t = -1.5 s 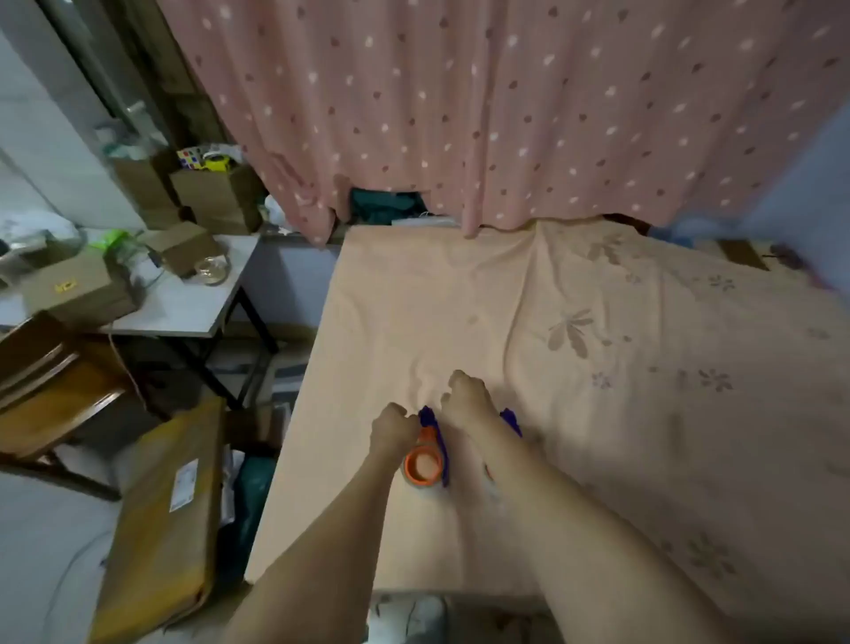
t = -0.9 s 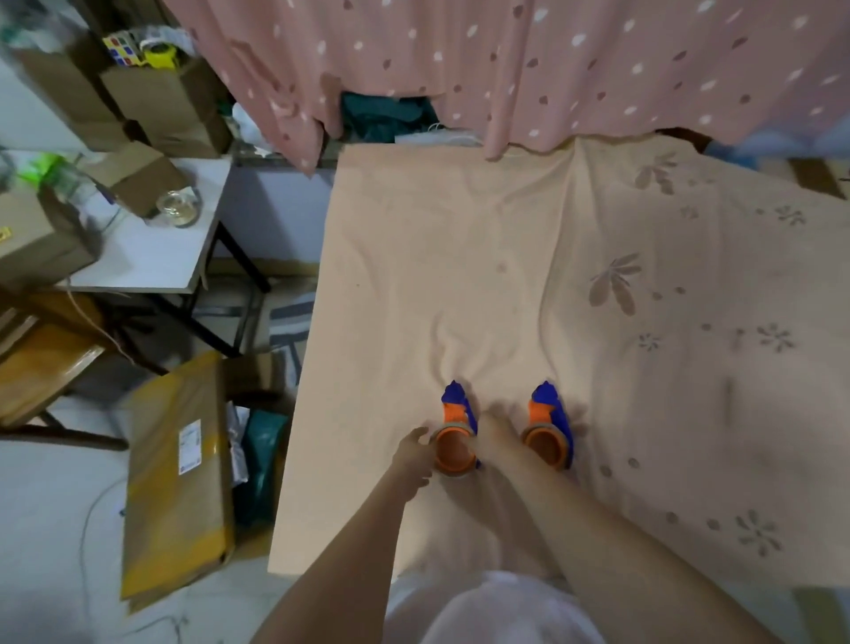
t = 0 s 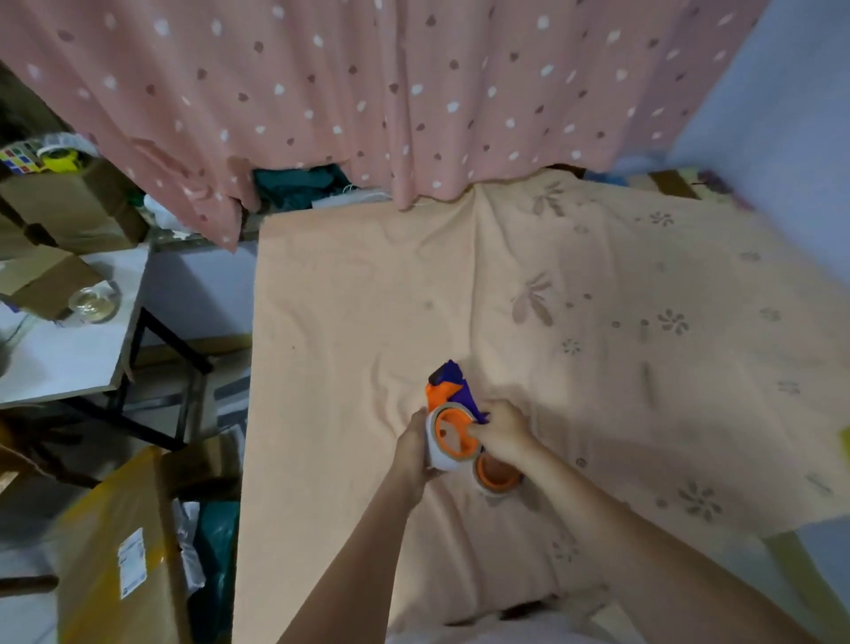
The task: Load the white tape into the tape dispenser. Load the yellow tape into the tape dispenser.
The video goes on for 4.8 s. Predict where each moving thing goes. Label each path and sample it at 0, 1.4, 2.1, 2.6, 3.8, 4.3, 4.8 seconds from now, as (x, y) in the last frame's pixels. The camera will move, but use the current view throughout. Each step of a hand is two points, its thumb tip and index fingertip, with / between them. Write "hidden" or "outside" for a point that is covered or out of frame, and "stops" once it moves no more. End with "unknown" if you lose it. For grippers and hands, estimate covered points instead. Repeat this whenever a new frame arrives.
blue and orange tape dispenser: (452, 401) outside outside outside outside outside outside
white tape roll: (452, 436) outside outside outside outside outside outside
left hand: (429, 410)/(449, 418) outside outside outside outside outside outside/(842, 360)
right hand: (470, 432)/(476, 435) outside outside outside outside outside outside/(840, 352)

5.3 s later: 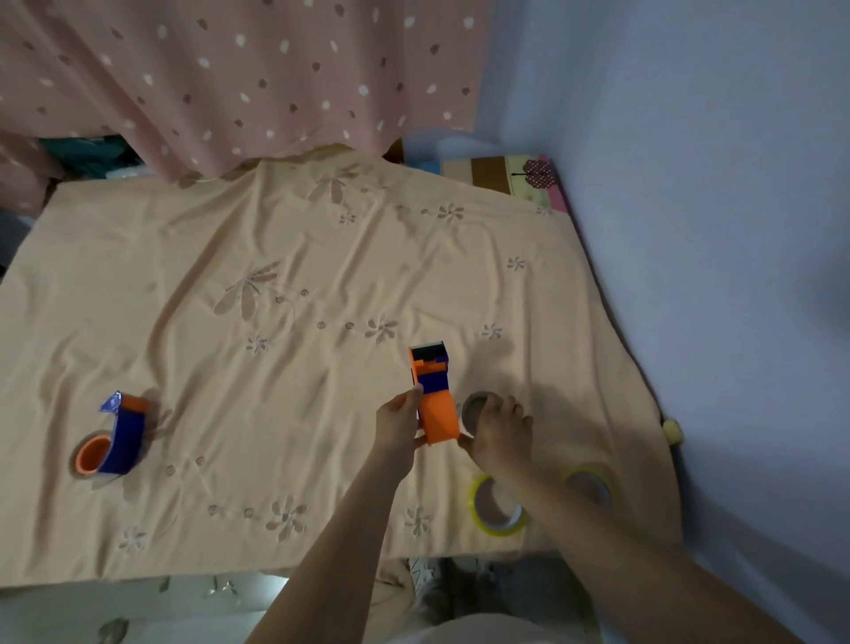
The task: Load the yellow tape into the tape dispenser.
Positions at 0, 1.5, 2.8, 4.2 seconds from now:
blue and orange tape dispenser: (434, 392) (432, 361) (469, 317) (404, 340)
yellow tape roll: (497, 503) (497, 388) (462, 362) (404, 389)
left hand: (420, 387)/(425, 394) (414, 358)/(426, 357) (470, 381)/(475, 347) (392, 389)/(396, 388)
right hand: (457, 439)/(492, 404) (503, 413)/(508, 348) (527, 336)/(526, 309) (421, 377)/(411, 360)

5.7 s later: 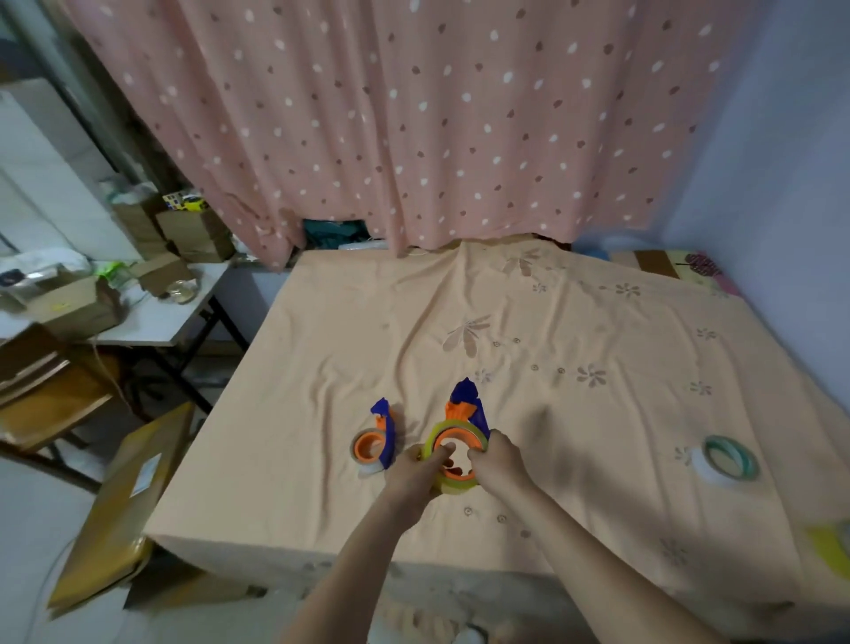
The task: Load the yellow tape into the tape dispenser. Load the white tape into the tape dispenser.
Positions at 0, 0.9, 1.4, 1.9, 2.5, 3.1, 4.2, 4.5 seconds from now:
blue and orange tape dispenser: (464, 418) (316, 417) (292, 408) (301, 421) (293, 422) (293, 422) (293, 422) hidden
blue and orange tape dispenser: (381, 434) (381, 434) (381, 434) (381, 434) (381, 434) (381, 429) (502, 461) (608, 514)
white tape roll: (369, 450) (369, 450) (369, 450) (369, 450) (369, 450) (368, 448) (472, 486) (576, 543)
yellow tape roll: (456, 457) (285, 442) (265, 428) (279, 436) (276, 432) (276, 432) (276, 432) hidden
left hand: (451, 444)/(450, 456) (281, 441)/(274, 459) (263, 429)/(269, 444) (274, 443)/(273, 445) (269, 407)/(264, 412) (344, 451)/(361, 450) (480, 472)/(493, 467) (584, 528)/(596, 530)
right hand: (475, 449)/(474, 449) (302, 435)/(336, 429) (284, 423)/(300, 419) (294, 437)/(307, 431) (330, 415)/(335, 416) (379, 439)/(394, 441) (493, 484)/(494, 488) (610, 548)/(608, 541)

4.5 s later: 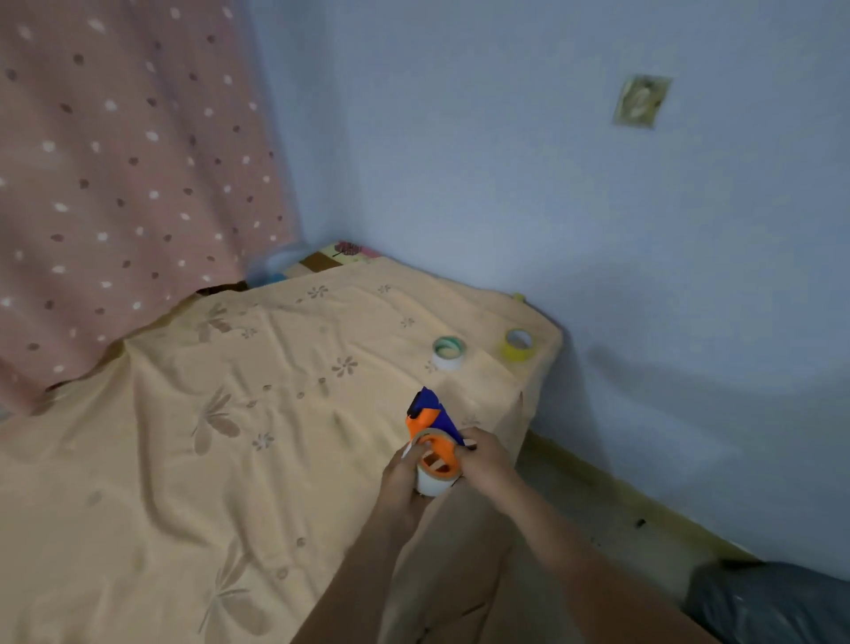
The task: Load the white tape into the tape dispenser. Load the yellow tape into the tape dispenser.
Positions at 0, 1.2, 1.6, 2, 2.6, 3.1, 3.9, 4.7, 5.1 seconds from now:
blue and orange tape dispenser: (433, 426) (494, 307) (465, 289) (453, 286) (440, 280) (425, 303) (431, 312) (440, 302) (436, 258)
white tape roll: (434, 462) (499, 326) (474, 305) (465, 301) (457, 294) (459, 279) (476, 320) stops
yellow tape roll: (517, 344) (517, 344) (517, 344) (517, 344) (517, 344) (517, 344) (517, 344) (493, 305) (463, 266)
left hand: (430, 447)/(436, 442) (495, 306)/(493, 315) (471, 287)/(470, 294) (463, 281)/(458, 295) (446, 287)/(452, 290) (424, 304)/(423, 306) (432, 306)/(423, 318) (442, 296)/(433, 303) (441, 260)/(433, 263)
right hand: (451, 442)/(446, 440) (507, 302)/(504, 309) (482, 284)/(480, 293) (467, 275)/(463, 271) (465, 295)/(445, 277) (461, 283)/(452, 264) (482, 327)/(481, 303) (491, 304)/(492, 290) (467, 251)/(454, 255)

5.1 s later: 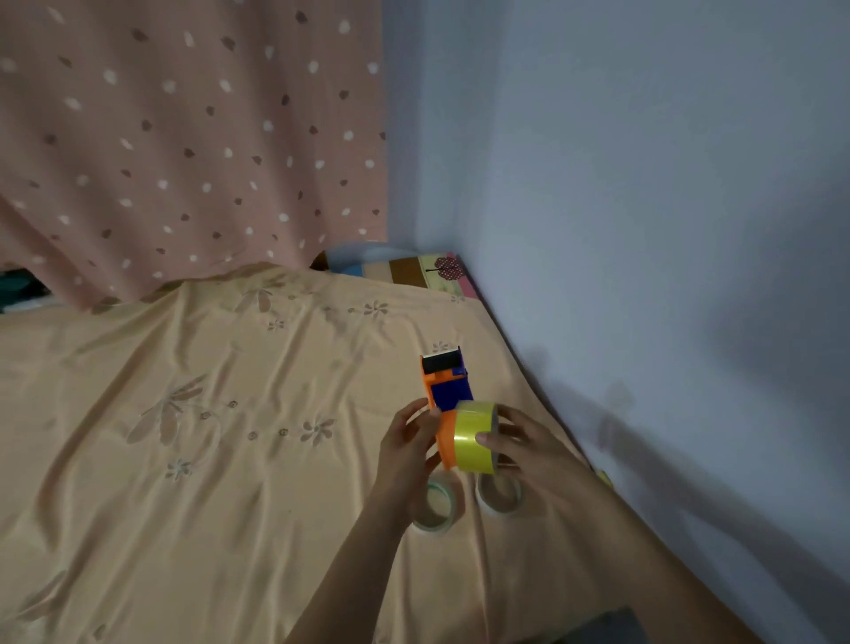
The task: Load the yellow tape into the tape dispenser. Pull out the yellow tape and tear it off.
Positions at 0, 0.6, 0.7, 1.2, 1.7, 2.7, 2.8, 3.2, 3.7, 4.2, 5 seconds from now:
blue and orange tape dispenser: (449, 393) (431, 384) (426, 382) (397, 403) (318, 478) (4, 631) outside outside outside outside outside
yellow tape roll: (475, 437) (426, 431) (418, 429) (385, 447) (314, 534) outside outside outside outside outside outside
left hand: (436, 412)/(433, 403) (442, 458)/(429, 407) (448, 446)/(426, 406) (394, 463)/(393, 429) (318, 534)/(311, 513) outside outside outside outside outside outside
right hand: (472, 435)/(478, 407) (424, 405)/(429, 402) (426, 398)/(435, 395) (398, 425)/(409, 419) (327, 512)/(316, 505) outside outside outside outside outside outside

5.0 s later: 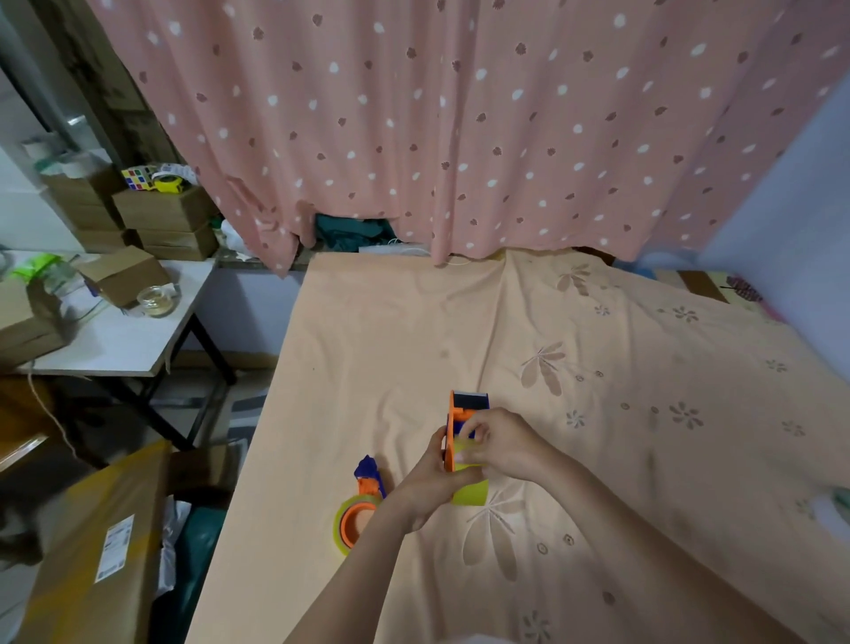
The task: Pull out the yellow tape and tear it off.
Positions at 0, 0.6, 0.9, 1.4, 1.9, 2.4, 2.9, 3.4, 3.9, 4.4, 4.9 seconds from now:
blue and orange tape dispenser: (464, 424) (467, 426) (468, 422) (465, 425) (471, 422) (472, 421) (482, 424) (485, 426) (491, 428) (484, 427) (481, 433)
left hand: (487, 474)/(466, 429) (491, 458)/(464, 430) (496, 459)/(467, 430) (490, 471)/(464, 424) (494, 446)/(471, 427) (489, 455)/(468, 423) (495, 469)/(473, 425) (491, 484)/(478, 427) (499, 463)/(491, 433) (484, 465)/(486, 433) (482, 482)/(476, 426)
right hand: (453, 460)/(461, 443) (469, 450)/(473, 450) (477, 440)/(483, 440) (486, 421)/(488, 425) (490, 412)/(486, 423) (498, 409)/(493, 417) (512, 390)/(507, 399) (500, 371)/(496, 379) (499, 367)/(497, 376) (510, 377)/(510, 383) (518, 378)/(515, 381)

